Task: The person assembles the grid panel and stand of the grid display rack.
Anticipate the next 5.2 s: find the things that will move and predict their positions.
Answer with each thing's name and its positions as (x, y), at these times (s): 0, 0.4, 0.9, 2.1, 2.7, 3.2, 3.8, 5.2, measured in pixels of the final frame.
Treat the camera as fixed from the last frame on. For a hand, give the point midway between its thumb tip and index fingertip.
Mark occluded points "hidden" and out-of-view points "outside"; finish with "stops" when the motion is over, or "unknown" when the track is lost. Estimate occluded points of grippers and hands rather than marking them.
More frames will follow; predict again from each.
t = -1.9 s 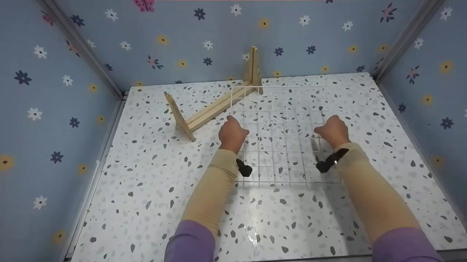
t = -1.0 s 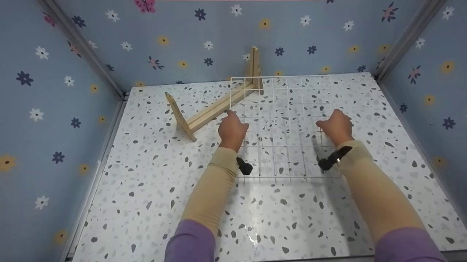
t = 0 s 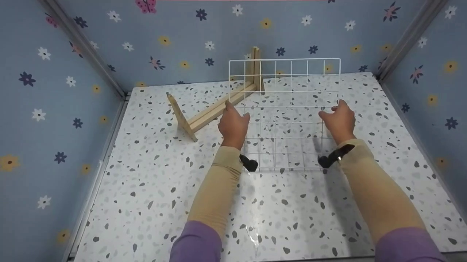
white wire grid panel: (283, 119) (284, 116) (284, 115) (285, 110) (285, 108) (287, 106) (288, 104) (291, 102)
left hand: (231, 103) (231, 101) (230, 99) (230, 95) (230, 93) (230, 91) (230, 90) (231, 87)
right hand: (325, 103) (325, 99) (325, 96) (326, 92) (327, 88) (329, 87) (330, 85) (332, 84)

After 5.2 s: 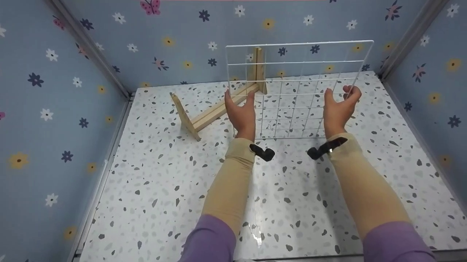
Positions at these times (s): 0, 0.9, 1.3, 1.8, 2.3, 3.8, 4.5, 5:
right hand: (334, 82) (336, 85) (334, 85) (309, 95) (294, 99) (282, 96) (279, 93) (279, 91)

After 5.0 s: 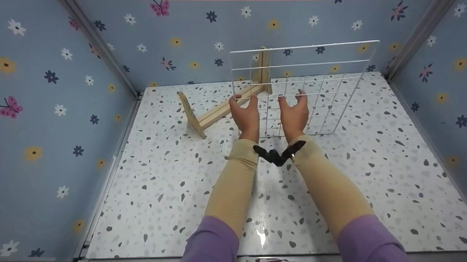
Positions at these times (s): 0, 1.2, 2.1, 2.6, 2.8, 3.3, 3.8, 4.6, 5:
white wire grid panel: (297, 100) (299, 97) (305, 94) (307, 91) (309, 90) (311, 91) (318, 88) (328, 75) (332, 66)
wooden rack stand: (230, 107) (230, 107) (230, 107) (230, 107) (230, 107) (230, 106) (236, 106) (254, 110) (262, 113)
left hand: (242, 91) (238, 86) (188, 74) (177, 89) (179, 93) (179, 93) (183, 94) (201, 94) (208, 93)
right hand: (284, 90) (287, 86) (293, 82) (296, 79) (297, 79) (299, 79) (307, 76) (317, 63) (322, 53)

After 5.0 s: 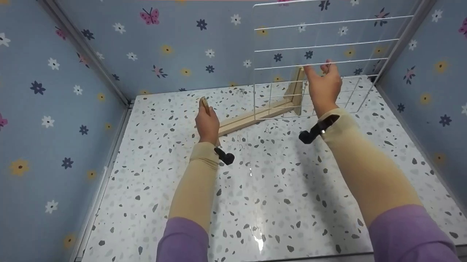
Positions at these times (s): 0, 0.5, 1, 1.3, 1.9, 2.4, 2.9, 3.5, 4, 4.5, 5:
white wire grid panel: (321, 71) (325, 64) (328, 59) (330, 56) (333, 51) (335, 46) (333, 43) (324, 40) (318, 36) (306, 35) (296, 34)
wooden rack stand: (255, 118) (260, 120) (261, 121) (262, 122) (262, 124) (262, 126) (265, 128) (267, 129) stops
left hand: (201, 100) (204, 100) (206, 101) (206, 100) (207, 101) (208, 101) (210, 102) (210, 102) (214, 103) stops
right hand: (311, 59) (315, 51) (319, 47) (321, 44) (324, 38) (327, 34) (326, 30) (318, 26) (311, 24) (298, 24) (286, 23)

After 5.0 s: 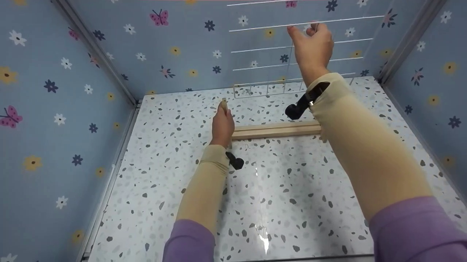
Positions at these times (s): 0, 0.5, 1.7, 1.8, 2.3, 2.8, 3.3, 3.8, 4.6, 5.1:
white wire grid panel: (304, 34) (295, 35) (280, 42) (280, 43) (283, 44) (285, 44) (287, 45) (288, 46) (285, 50) (285, 51)
right hand: (295, 23) (285, 25) (271, 29) (271, 30) (274, 31) (276, 32) (277, 33) (278, 34) (275, 39) (276, 39)

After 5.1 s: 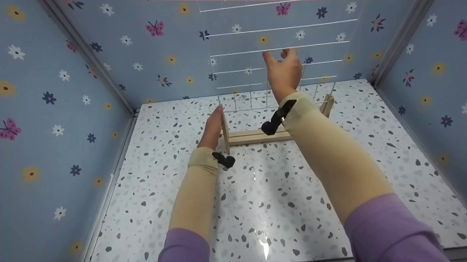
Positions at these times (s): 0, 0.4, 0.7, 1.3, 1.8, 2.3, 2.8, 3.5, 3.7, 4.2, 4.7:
white wire grid panel: (278, 57) (278, 58) (278, 60) (278, 65) (277, 68) (278, 70) (279, 75) (279, 78) (279, 78) (279, 81) (278, 84)
right hand: (268, 46) (267, 48) (267, 49) (267, 55) (266, 57) (266, 59) (267, 64) (269, 68) (269, 68) (268, 72) (267, 76)

